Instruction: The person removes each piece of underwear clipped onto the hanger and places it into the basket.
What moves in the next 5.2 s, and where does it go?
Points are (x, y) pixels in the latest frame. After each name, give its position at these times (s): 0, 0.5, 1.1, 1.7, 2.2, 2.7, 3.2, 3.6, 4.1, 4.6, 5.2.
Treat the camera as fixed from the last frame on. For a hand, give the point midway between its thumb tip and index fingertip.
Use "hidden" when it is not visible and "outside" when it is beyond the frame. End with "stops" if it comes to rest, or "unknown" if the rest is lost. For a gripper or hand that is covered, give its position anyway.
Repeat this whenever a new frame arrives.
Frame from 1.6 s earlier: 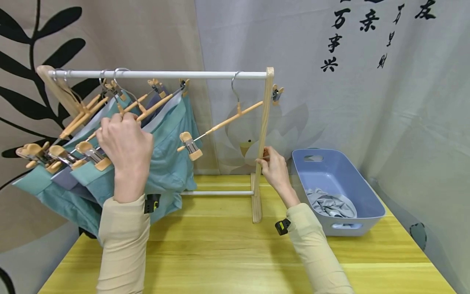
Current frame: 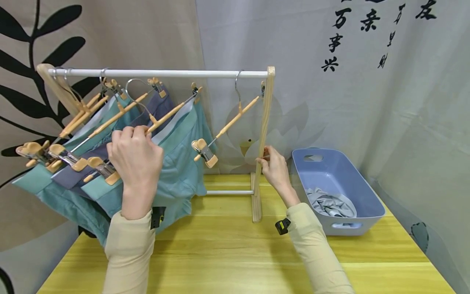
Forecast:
teal boxer briefs: (172, 170) (179, 178) (192, 194) (199, 198) (205, 205) (209, 208) (210, 212) (213, 213) (215, 217) (224, 229) (227, 232)
wooden clip hanger: (151, 129) (164, 142) (179, 158) (188, 166) (198, 173) (205, 181) (209, 186) (211, 186) (214, 190) (222, 195) (226, 200)
left hand: (142, 132) (152, 146) (167, 164) (175, 172) (184, 178) (191, 185) (195, 190) (197, 190) (200, 194) (205, 200) (209, 204)
right hand: (255, 154) (255, 154) (255, 154) (255, 154) (255, 154) (259, 154) (259, 153) (265, 150) (267, 160) (275, 173) (283, 177)

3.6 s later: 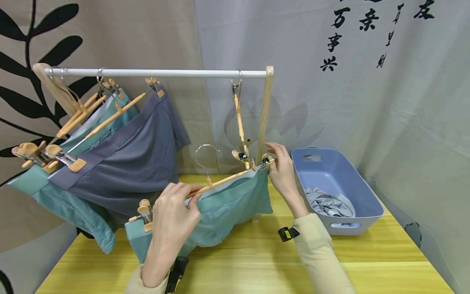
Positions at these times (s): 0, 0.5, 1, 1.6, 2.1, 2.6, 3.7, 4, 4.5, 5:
teal boxer briefs: (211, 214) (213, 218) (223, 230) (226, 232) (227, 232) hidden (216, 268) stops
wooden clip hanger: (210, 186) (213, 190) (221, 195) (225, 200) (225, 201) (226, 202) (226, 203) (225, 202) (237, 205) (247, 203)
left hand: (196, 191) (198, 195) (204, 200) (207, 205) (209, 205) unknown
right hand: (264, 150) (266, 160) (274, 173) (282, 178) (283, 178) (284, 179) (286, 179) (279, 173) (241, 202) (251, 201)

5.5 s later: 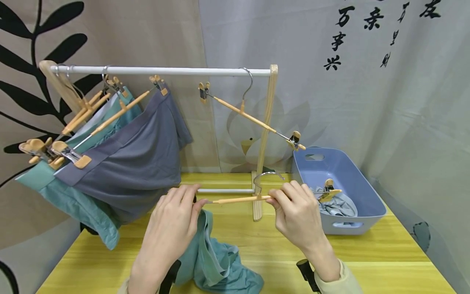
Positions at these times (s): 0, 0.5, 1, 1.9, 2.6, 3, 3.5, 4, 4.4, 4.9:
teal boxer briefs: (213, 260) (213, 259) (213, 259) (222, 267) (222, 267) (222, 267) (222, 267) (215, 262) (219, 267) (249, 231)
wooden clip hanger: (258, 198) (262, 196) (262, 196) (263, 196) (254, 198) (249, 202) (236, 196) (229, 193) (225, 192) (216, 187)
left hand: (200, 195) (203, 200) (204, 204) (204, 204) (226, 202) (230, 207) (216, 202) (210, 200) (205, 198) (198, 194)
right hand: (264, 194) (267, 193) (267, 193) (268, 194) (259, 197) (253, 200) (230, 221) (211, 277) (220, 274) (250, 228)

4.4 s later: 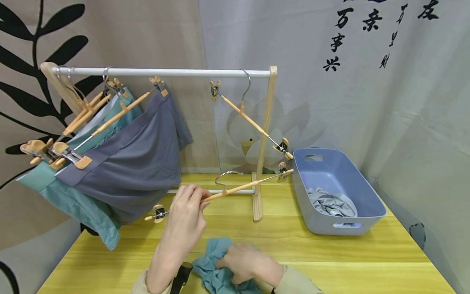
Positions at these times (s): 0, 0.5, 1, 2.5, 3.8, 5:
teal boxer briefs: (219, 268) (249, 232) (300, 183) (331, 206) stops
wooden clip hanger: (225, 193) (216, 187) (209, 183) (173, 156) (180, 151) (184, 124)
left hand: (205, 199) (197, 195) (189, 193) (155, 171) (164, 165) (167, 141)
right hand: (220, 274) (250, 228) (304, 179) (314, 175) (259, 150) (259, 150)

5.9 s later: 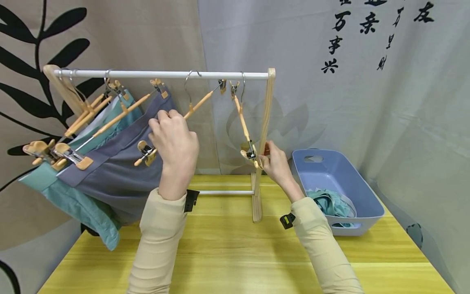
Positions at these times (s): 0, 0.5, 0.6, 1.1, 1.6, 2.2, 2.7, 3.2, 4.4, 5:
wooden clip hanger: (191, 112) (194, 110) (195, 111) (203, 114) (217, 114) (228, 114) (235, 114) (234, 116) (227, 117) (227, 117)
wooden clip hanger: (242, 116) (242, 116) (242, 116) (242, 116) (245, 118) (255, 118) (261, 118) stops
left hand: (174, 126) (178, 123) (179, 124) (190, 126) (204, 126) (215, 126) (226, 125) (236, 134) (213, 150) (178, 146)

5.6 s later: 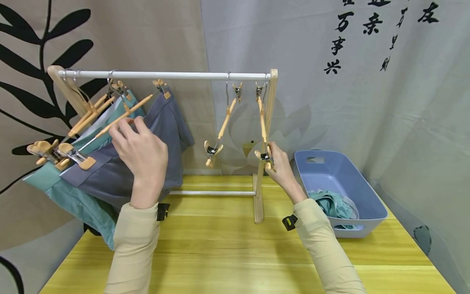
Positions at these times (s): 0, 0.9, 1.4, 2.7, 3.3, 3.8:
purple-gray boxer briefs: (126, 173) (151, 159) (153, 161) (164, 163) (171, 175) (174, 185)
wooden clip hanger: (128, 114) (130, 113) (134, 113) (148, 113) (158, 125) (164, 137)
left hand: (137, 124) (114, 122) (118, 121) (125, 121) (136, 134) (142, 146)

